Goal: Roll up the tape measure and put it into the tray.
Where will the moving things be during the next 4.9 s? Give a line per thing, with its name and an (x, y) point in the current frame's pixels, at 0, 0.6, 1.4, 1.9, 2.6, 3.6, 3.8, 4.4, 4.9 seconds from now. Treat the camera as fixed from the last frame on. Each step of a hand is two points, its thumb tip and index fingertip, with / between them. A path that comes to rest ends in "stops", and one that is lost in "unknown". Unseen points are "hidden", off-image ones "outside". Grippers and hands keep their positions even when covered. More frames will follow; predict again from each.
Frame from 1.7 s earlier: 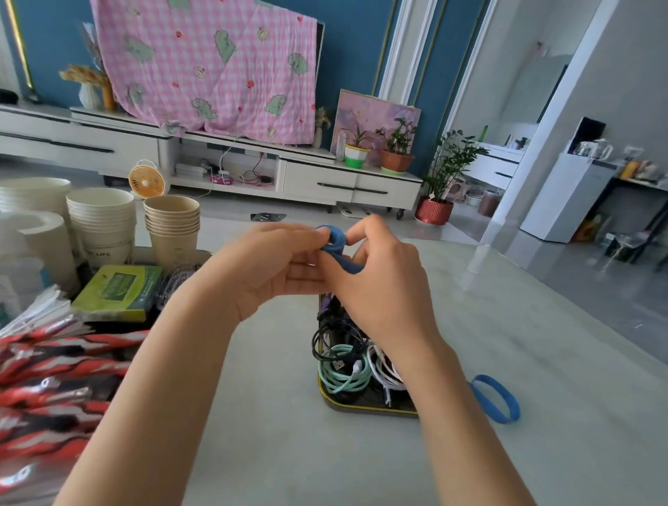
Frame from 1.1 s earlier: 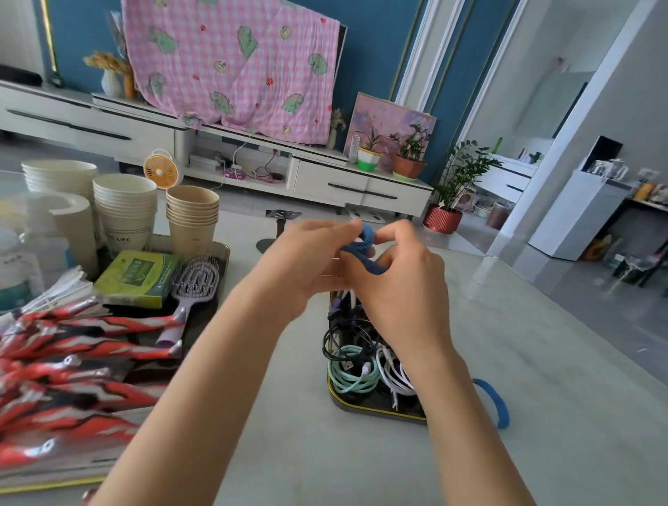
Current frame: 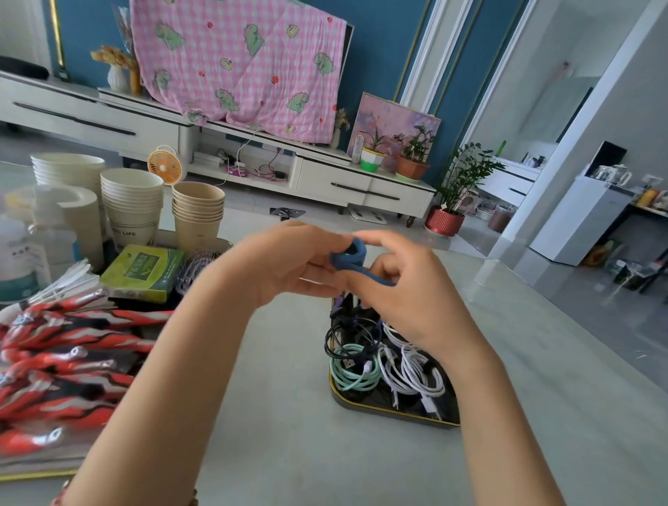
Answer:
blue tape measure: (350, 255) (359, 251) (345, 267) (361, 251) (361, 246) (330, 266) (350, 248) (340, 268) (329, 275)
left hand: (351, 242)/(360, 254) (355, 239)/(372, 243) (349, 251)/(360, 263) (361, 237)/(370, 253) (358, 237)/(369, 246) (340, 248)/(352, 270) (352, 225)/(365, 250) (346, 254)/(356, 273) (342, 257)/(345, 271)
right hand: (336, 271)/(342, 239) (341, 262)/(360, 241) (326, 290)/(335, 251) (338, 253)/(362, 248) (338, 254)/(352, 232) (317, 278)/(328, 258) (332, 255)/(358, 247) (321, 281)/(325, 255) (316, 292)/(317, 258)

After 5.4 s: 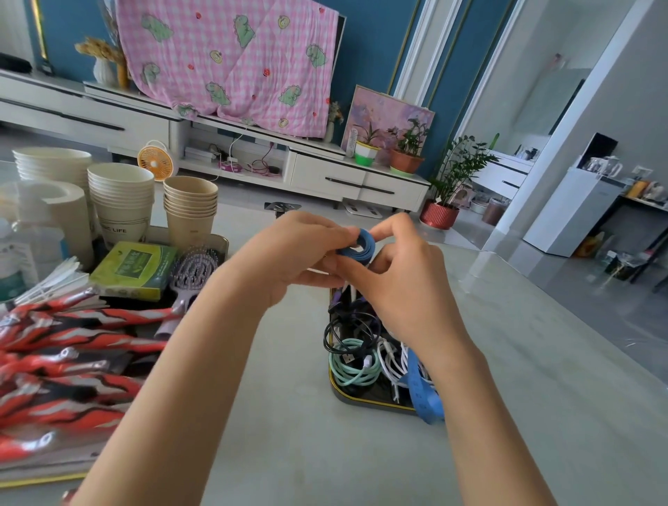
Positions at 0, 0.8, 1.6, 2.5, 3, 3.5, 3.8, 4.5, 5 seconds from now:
blue tape measure: (358, 246) (347, 244) (317, 273) (324, 252) (347, 236) (326, 283) (364, 246) (368, 235) (346, 277)
left hand: (359, 231)/(364, 246) (343, 228)/(348, 240) (322, 256)/(320, 270) (320, 234)/(325, 244) (351, 215)/(357, 231) (329, 273)/(342, 275) (372, 237)/(375, 245) (366, 222)/(374, 241) (355, 257)/(354, 283)
right hand: (328, 251)/(364, 242) (327, 256)/(347, 236) (322, 290)/(312, 259) (333, 270)/(318, 226) (339, 247)/(347, 224) (310, 312)/(307, 260) (337, 247)/(369, 241) (342, 237)/(375, 235) (340, 295)/(337, 257)

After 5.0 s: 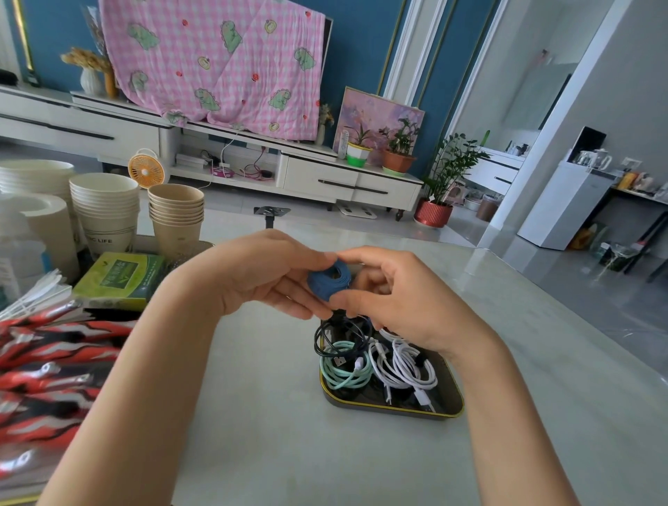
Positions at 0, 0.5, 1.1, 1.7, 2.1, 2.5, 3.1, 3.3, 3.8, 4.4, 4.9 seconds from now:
blue tape measure: (330, 280) (329, 289) (321, 274) (334, 267) (348, 246) (340, 290) (348, 271) (364, 265) (349, 277) (276, 304) (171, 299)
left hand: (339, 259)/(339, 285) (337, 273)/(335, 297) (334, 249)/(337, 273) (339, 250)/(349, 265) (344, 231)/(355, 243) (347, 271)/(352, 288) (350, 258)/(349, 267) (355, 256)/(359, 267) (353, 266)/(357, 279) (236, 241)/(241, 266) (164, 323)/(176, 294)
right hand: (325, 298)/(319, 260) (325, 302)/(306, 271) (320, 297)/(321, 259) (324, 290)/(321, 251) (341, 263)/(362, 254) (347, 308)/(338, 274) (359, 280)/(346, 253) (345, 280)/(352, 250) (343, 285)/(341, 255) (269, 310)/(272, 292) (162, 301)/(178, 293)

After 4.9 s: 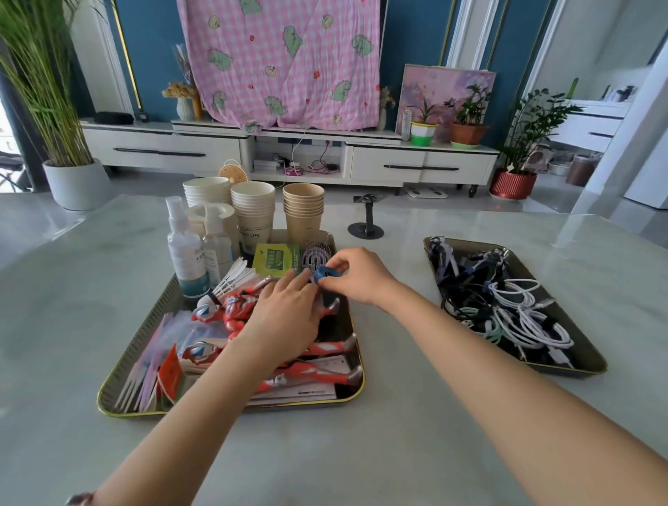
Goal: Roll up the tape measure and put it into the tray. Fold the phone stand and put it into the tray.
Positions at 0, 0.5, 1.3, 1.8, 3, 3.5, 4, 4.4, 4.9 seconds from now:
blue tape measure: (326, 274) (337, 265) (326, 299) (322, 289) (332, 293) stops
black folding phone stand: (368, 216) (368, 216) (368, 216) (368, 216) (368, 216) (399, 205) (463, 257) (475, 270) (484, 272)
left hand: (324, 293)/(323, 272) (334, 310)/(326, 270) (342, 337)/(323, 307) (336, 326)/(318, 295) (384, 216)/(382, 209) (384, 178)/(400, 169) (480, 193)/(489, 179) (500, 259)/(519, 282) (498, 256)/(518, 277)
right hand: (315, 277)/(323, 271) (331, 262)/(332, 260) (327, 307)/(316, 291) (315, 293)/(319, 271) (416, 238)/(417, 229) (433, 231)/(422, 237) (486, 276)/(454, 281) (501, 297)/(501, 278) (519, 304)/(506, 282)

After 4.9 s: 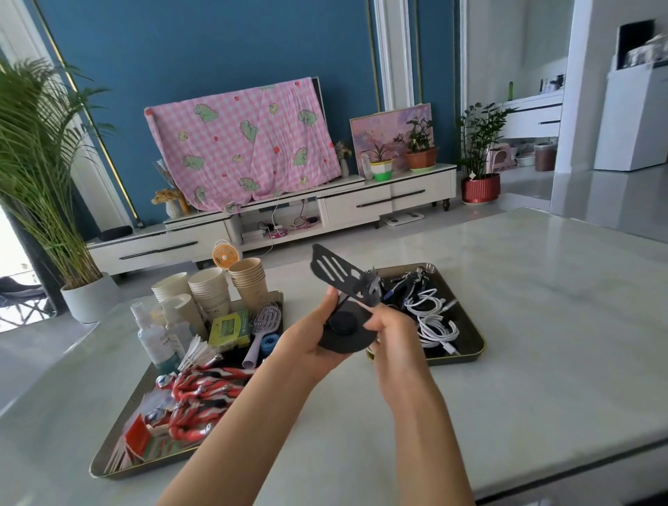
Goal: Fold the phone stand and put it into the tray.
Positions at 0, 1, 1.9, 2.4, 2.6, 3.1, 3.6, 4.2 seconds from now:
black folding phone stand: (345, 303) (341, 325) (345, 325) (342, 330) (351, 332) (355, 322) (448, 270) (424, 271)
left hand: (341, 291)/(359, 302) (338, 302)/(333, 303) (333, 301)/(344, 302) (316, 298)/(351, 311) (349, 302)/(359, 311) (345, 295)/(352, 302) (400, 269)/(403, 268) (398, 275)/(379, 269)
right hand: (361, 321)/(343, 309) (371, 305)/(345, 304) (371, 304)/(357, 313) (348, 316)/(343, 309) (359, 313)/(352, 309) (366, 303)/(365, 308) (456, 264)/(457, 266) (435, 266)/(437, 267)

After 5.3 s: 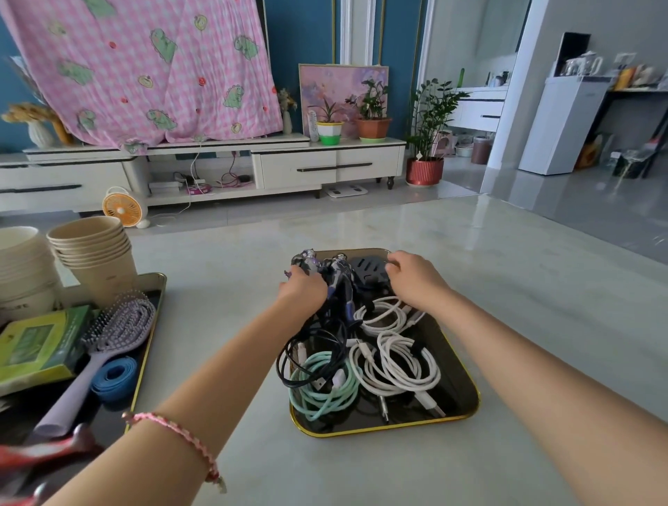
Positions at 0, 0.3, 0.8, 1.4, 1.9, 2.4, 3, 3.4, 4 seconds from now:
gold-rimmed tray of cups, bottles and toys: (37, 407) (37, 407) (37, 407) (54, 420) outside outside outside outside outside
left hand: (313, 276)/(294, 272) (296, 271)/(291, 289) (146, 431)/(188, 421) outside outside outside outside outside outside
right hand: (387, 258)/(381, 271) (421, 292)/(417, 280) (340, 344)/(320, 356) (131, 421)/(128, 466) outside outside outside outside outside

